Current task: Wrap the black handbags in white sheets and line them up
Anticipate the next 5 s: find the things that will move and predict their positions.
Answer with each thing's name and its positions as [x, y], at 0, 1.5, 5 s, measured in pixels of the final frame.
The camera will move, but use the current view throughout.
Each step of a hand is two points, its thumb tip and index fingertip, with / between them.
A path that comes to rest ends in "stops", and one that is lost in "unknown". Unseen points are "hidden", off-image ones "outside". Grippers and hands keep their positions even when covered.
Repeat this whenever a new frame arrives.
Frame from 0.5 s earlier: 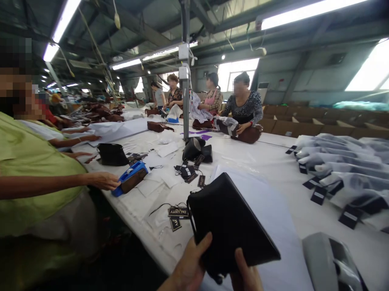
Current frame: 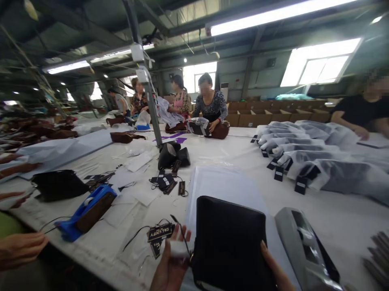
black handbag with tags: [230, 242] [232, 233] [231, 228]
left hand: [169, 240]/[179, 229] [224, 260]/[225, 227] [218, 235]/[226, 225]
right hand: [260, 242]/[241, 242] [325, 274]/[322, 257] [233, 177]/[231, 179]

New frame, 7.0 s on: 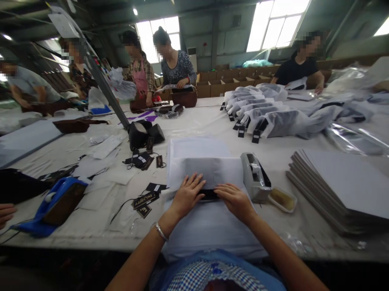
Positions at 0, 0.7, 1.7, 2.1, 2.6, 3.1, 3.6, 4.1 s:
white wrapping sheet: [205, 182] [207, 197] [206, 192] [206, 183] [205, 178] stops
left hand: [204, 194]/[206, 181] [202, 198]/[204, 188] [202, 194]/[204, 185] [194, 191]/[202, 185] [193, 195]/[201, 185] [189, 182]/[194, 182] [191, 174]/[196, 165] [205, 185]/[207, 180]
right hand: [221, 196]/[213, 193] [219, 223]/[217, 223] [217, 206]/[216, 209] [213, 187]/[212, 183] [225, 188]/[210, 182] [224, 182]/[212, 180] [218, 176]/[213, 177] [214, 173]/[214, 175]

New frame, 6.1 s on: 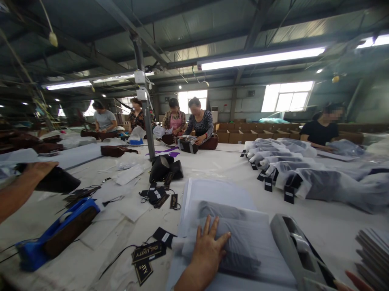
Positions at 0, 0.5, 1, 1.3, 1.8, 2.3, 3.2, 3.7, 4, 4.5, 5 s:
black handbag with tags: [228, 236] [228, 236] [228, 236] [228, 236] [228, 236] [228, 236] [228, 236] [228, 236] [228, 236] [222, 233] [220, 233]
piece of clear tape: hidden hidden outside [258, 238] [240, 223] [242, 222] hidden hidden hidden hidden hidden
piece of clear tape: hidden hidden hidden hidden hidden hidden hidden outside outside [253, 239] [204, 217]
left hand: [225, 253]/[229, 234] [225, 253]/[230, 235] [221, 248]/[229, 234] [221, 248]/[229, 233] [217, 249]/[229, 234] [220, 248]/[230, 234] [220, 246]/[229, 234] [220, 246]/[229, 233] [221, 246]/[227, 229] [209, 229]/[206, 208] [208, 231]/[197, 207]

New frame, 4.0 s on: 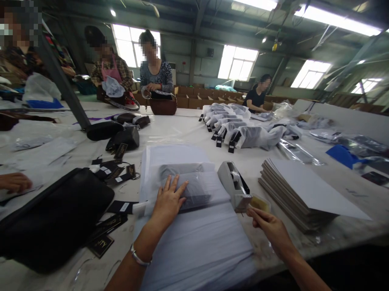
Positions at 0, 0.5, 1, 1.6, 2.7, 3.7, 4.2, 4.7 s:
black handbag with tags: [184, 186] [182, 186] [180, 187] [180, 186] [180, 155] [214, 136] [258, 112] [258, 112]
black handbag with tags: [58, 218] [58, 218] [58, 218] [58, 218] [58, 218] [58, 218] [68, 211] [63, 214]
white wrapping sheet: [186, 187] [184, 187] [182, 187] [182, 187] [181, 155] [212, 134] [263, 100] [263, 100]
piece of clear tape: [249, 209] [207, 183] [165, 178] [169, 181] hidden hidden hidden hidden
left hand: [181, 196]/[187, 181] [170, 187]/[165, 170] [170, 188]/[157, 171] [169, 187]/[168, 176] [168, 150]/[158, 143] [235, 151]/[230, 139] [84, 181]/[64, 165] [29, 191]/[30, 205]
right hand: [249, 209]/[247, 208] [196, 185]/[186, 178] [171, 181]/[157, 174] [189, 171]/[186, 163] [195, 153]/[194, 144] unknown

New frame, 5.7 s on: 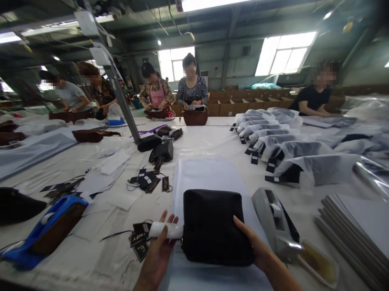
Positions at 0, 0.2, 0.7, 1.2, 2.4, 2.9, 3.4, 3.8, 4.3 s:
black handbag with tags: [216, 226] [215, 218] [218, 213] [217, 200] stops
white wrapping sheet: [213, 222] [213, 222] [213, 222] [213, 222] [213, 222] [213, 222] [205, 179] [206, 183] [215, 200]
left hand: [165, 224]/[165, 213] [172, 217]/[168, 206] [177, 219]/[176, 212] [155, 228]/[156, 222] unknown
right hand: [234, 217]/[223, 221] [233, 210]/[223, 215] [235, 207]/[229, 202] [263, 231]/[259, 221] [228, 175]/[230, 176] [216, 168]/[214, 165] [216, 165]/[212, 165] [220, 186]/[213, 185] [219, 207]/[214, 192]

